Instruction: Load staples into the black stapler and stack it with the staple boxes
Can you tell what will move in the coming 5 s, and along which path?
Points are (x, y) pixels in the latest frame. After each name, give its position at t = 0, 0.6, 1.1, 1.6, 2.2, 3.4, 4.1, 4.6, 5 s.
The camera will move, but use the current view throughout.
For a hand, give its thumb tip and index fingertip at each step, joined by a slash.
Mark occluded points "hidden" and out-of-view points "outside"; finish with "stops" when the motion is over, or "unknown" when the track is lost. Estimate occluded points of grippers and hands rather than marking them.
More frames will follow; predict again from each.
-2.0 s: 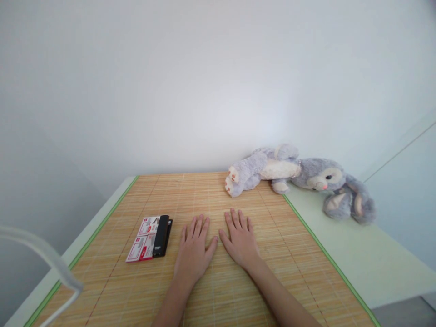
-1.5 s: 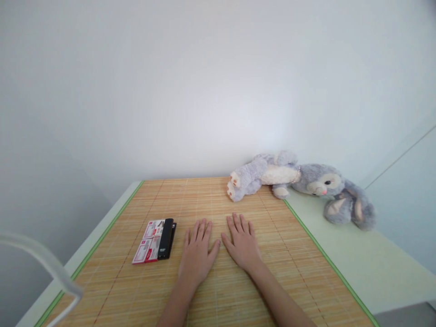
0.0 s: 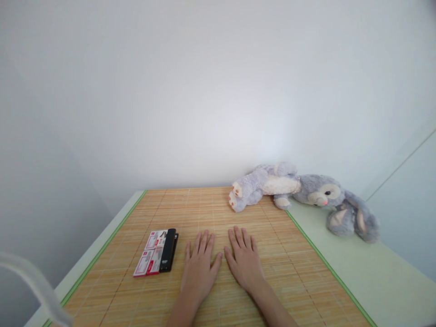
black stapler: (168, 250) (168, 250) (168, 250) (168, 250) (175, 251) (224, 244) stops
red and white staple box with gray picture: (155, 261) (155, 261) (155, 261) (155, 261) (155, 261) (155, 261) (197, 278) (226, 275) (232, 273)
left hand: (219, 254)/(216, 235) (219, 254)/(216, 235) (218, 255)/(216, 236) (229, 275)/(229, 251) (239, 295)/(236, 265) (205, 275)/(205, 252) (188, 292)/(193, 273) (216, 286)/(220, 259) (212, 287)/(214, 275)

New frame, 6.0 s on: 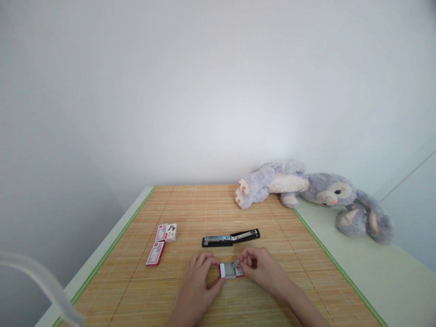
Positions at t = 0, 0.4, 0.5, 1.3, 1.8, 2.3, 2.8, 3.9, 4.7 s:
black stapler: (231, 239) (231, 239) (231, 239) (231, 239) (231, 240) (238, 251) (238, 251) (222, 253) (245, 252)
red and white staple box with gray picture: (233, 270) (239, 268) (239, 269) (236, 269) (231, 274) (231, 274) (231, 274) (231, 274) (222, 268)
left hand: (221, 279)/(222, 267) (221, 282)/(221, 265) (221, 282)/(222, 266) (226, 279)/(225, 263) (211, 253)/(212, 243) (218, 265)/(220, 253) (218, 265)/(219, 252) (218, 264)/(220, 251) (220, 285)/(230, 257)
right hand: (243, 266)/(241, 268) (251, 273)/(248, 261) (251, 276)/(247, 265) (236, 278)/(234, 259) (230, 266)/(226, 263) (226, 256)/(225, 257) (228, 261)/(226, 261) (223, 260)/(225, 253) (241, 241)/(240, 240)

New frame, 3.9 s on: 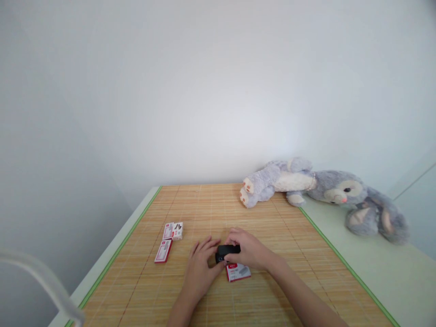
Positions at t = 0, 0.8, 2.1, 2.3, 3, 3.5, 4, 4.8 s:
black stapler: (228, 252) (251, 251) (245, 253) stops
red and white staple box with gray picture: (238, 272) (228, 266) hidden hidden hidden hidden hidden hidden
red and white labeled staple box: (163, 252) (163, 252) (238, 259) (241, 260) (243, 266) stops
red and white labeled staple box: (168, 232) (168, 232) (168, 232) (168, 232) (170, 232) (231, 260) (237, 260) (237, 260)
small white box with black print: (178, 231) (178, 231) (178, 231) (178, 231) (178, 231) (178, 231) (178, 231) (233, 239)
left hand: (224, 263)/(226, 250) (227, 283)/(236, 256) (240, 270)/(230, 245) (238, 280)/(237, 243) (173, 236)/(171, 221) (232, 271)/(235, 245) (199, 232)/(196, 225) (233, 234)/(232, 233)
right hand: (229, 259)/(231, 252) (246, 240)/(246, 239) (242, 243)/(243, 245) (242, 243)/(243, 245) (242, 243)/(244, 248) (242, 243)/(243, 247) (245, 243)/(244, 242) (243, 278)/(241, 252)

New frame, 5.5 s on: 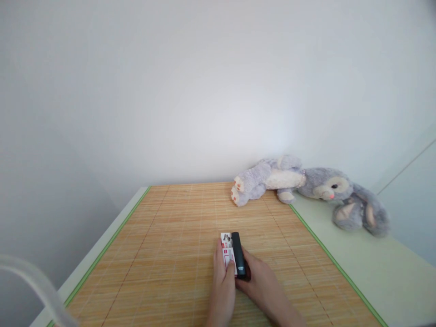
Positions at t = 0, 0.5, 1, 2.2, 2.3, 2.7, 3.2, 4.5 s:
black stapler: (239, 255) (289, 240) stops
red and white labeled staple box: (229, 260) (280, 244) stops
small white box with black print: (226, 240) (273, 228) stops
left hand: (230, 260)/(221, 241) (282, 246)/(266, 227) (275, 259)/(272, 229) (208, 267)/(205, 244) (209, 267)/(206, 244) unknown
right hand: (239, 279)/(233, 247) (293, 262)/(283, 243) (294, 263)/(286, 244) (266, 277)/(261, 270) (250, 282)/(245, 265) (234, 272)/(235, 247) stops

